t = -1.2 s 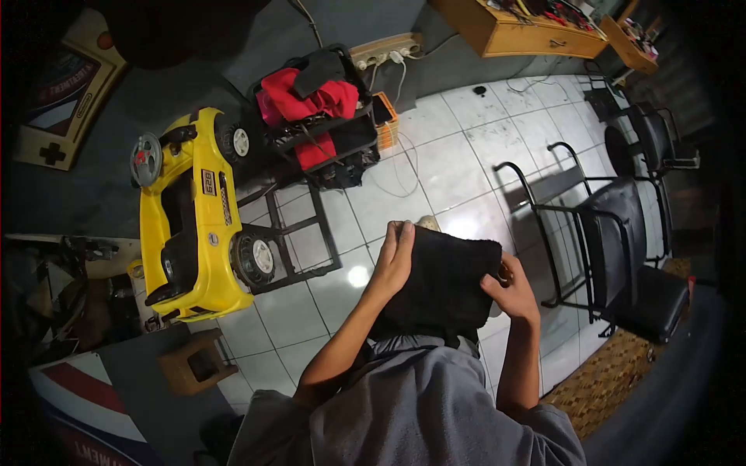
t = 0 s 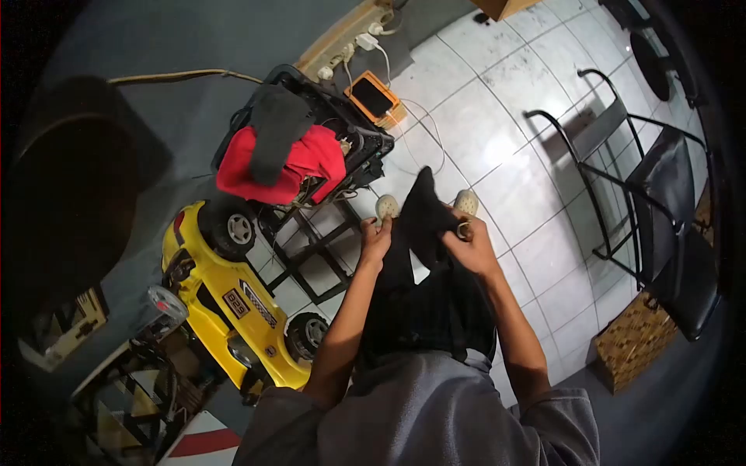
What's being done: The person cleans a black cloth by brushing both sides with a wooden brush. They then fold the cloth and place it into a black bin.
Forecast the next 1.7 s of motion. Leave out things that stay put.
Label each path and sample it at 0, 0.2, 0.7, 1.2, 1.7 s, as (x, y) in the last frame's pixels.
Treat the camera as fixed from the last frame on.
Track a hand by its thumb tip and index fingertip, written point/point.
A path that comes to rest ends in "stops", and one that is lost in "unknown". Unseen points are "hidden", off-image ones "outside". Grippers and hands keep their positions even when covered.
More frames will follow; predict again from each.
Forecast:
black cloth: (424, 219) (412, 207) (374, 172) (355, 145) (358, 146)
wooden brush: (464, 231) (456, 235) (390, 218) (357, 182) (383, 181)
left hand: (383, 211)/(375, 215) (392, 199)/(403, 206) (363, 182)/(367, 181) (338, 145)/(344, 143) (342, 163)/(340, 157)
right hand: (443, 238)/(443, 226) (410, 249)/(414, 229) (387, 183)/(389, 190) (356, 144)/(358, 148) (345, 161)/(354, 144)

